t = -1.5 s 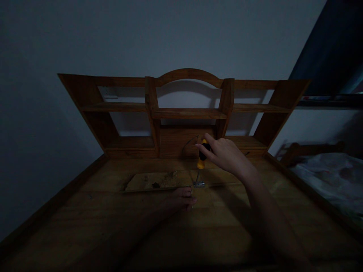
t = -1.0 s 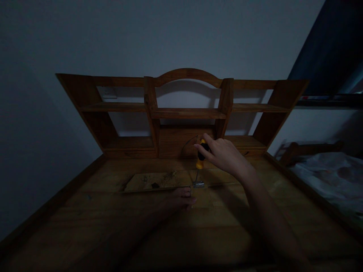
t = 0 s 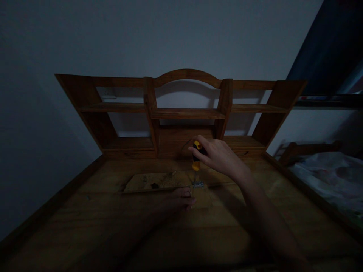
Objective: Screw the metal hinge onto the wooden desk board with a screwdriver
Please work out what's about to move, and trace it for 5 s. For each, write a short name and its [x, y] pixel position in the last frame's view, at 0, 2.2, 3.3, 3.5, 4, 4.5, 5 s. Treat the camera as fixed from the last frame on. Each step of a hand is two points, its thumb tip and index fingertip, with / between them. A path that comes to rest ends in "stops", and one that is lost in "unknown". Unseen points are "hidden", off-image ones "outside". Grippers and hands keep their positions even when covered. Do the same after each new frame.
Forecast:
right hand: [192, 150]/[198, 146] [192, 147]/[191, 138] [189, 152]/[186, 143] [187, 152]/[191, 146] [190, 151]/[187, 140] [190, 152]/[184, 137] [187, 155]/[188, 144]

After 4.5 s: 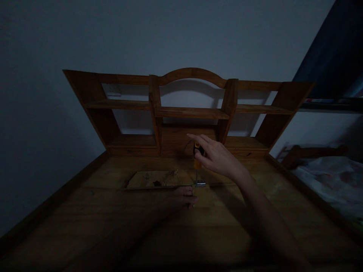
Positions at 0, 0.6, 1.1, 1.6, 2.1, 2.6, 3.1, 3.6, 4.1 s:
right hand: [195, 150]/[188, 136] [192, 153]/[192, 143] stops

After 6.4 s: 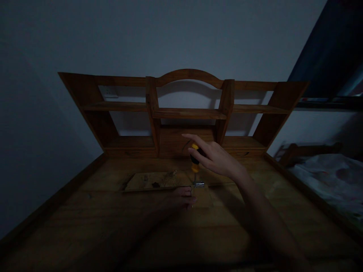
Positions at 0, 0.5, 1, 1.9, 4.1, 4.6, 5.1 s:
right hand: [192, 151]/[185, 136] [192, 152]/[185, 142] [190, 155]/[186, 142] [191, 153]/[188, 143] [191, 150]/[188, 144] [189, 152]/[191, 147] [190, 158]/[187, 145]

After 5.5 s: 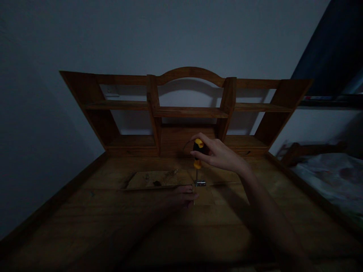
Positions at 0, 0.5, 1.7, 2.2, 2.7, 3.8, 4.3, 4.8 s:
yellow and black screwdriver: [197, 161] [198, 164] [204, 168] [216, 161] [229, 149] [241, 141] [243, 141] [236, 170]
small wooden block: [202, 196] [203, 197] [208, 200] [207, 201] stops
left hand: [199, 194]/[196, 196] [197, 186]/[197, 193] [202, 188]/[197, 198] [200, 189]/[197, 199] unknown
right hand: [194, 154]/[191, 142] [197, 159]/[193, 148] [202, 163]/[202, 157] [217, 156]/[215, 145] [231, 143]/[231, 131] [243, 131]/[246, 118] [245, 132]/[246, 119] [230, 161]/[235, 156]

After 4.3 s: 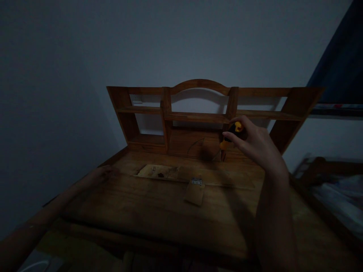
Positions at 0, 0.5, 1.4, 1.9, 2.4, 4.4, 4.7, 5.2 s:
yellow and black screwdriver: [226, 142] [223, 169] [210, 165] [209, 163] [209, 163] [222, 162] [227, 163] [229, 166]
right hand: [227, 134]/[230, 124] [219, 160]/[225, 157] [209, 158]/[212, 156] [207, 156]/[211, 154] [207, 157]/[210, 154] [218, 155]/[221, 151] [224, 156]/[228, 153] [225, 160]/[229, 154]

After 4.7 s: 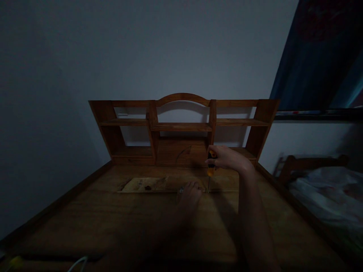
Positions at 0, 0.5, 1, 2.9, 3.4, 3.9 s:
yellow and black screwdriver: [210, 168] [212, 171] [223, 219] [244, 261] [240, 227] [237, 198]
left hand: [196, 195]/[202, 192] [194, 199]/[201, 197] [177, 232]/[182, 232] [191, 213]/[196, 212] [205, 212]/[210, 214] [181, 178]/[184, 179]
right hand: [207, 162]/[210, 159] [208, 165]/[211, 160] [240, 242]/[233, 224] outside unknown

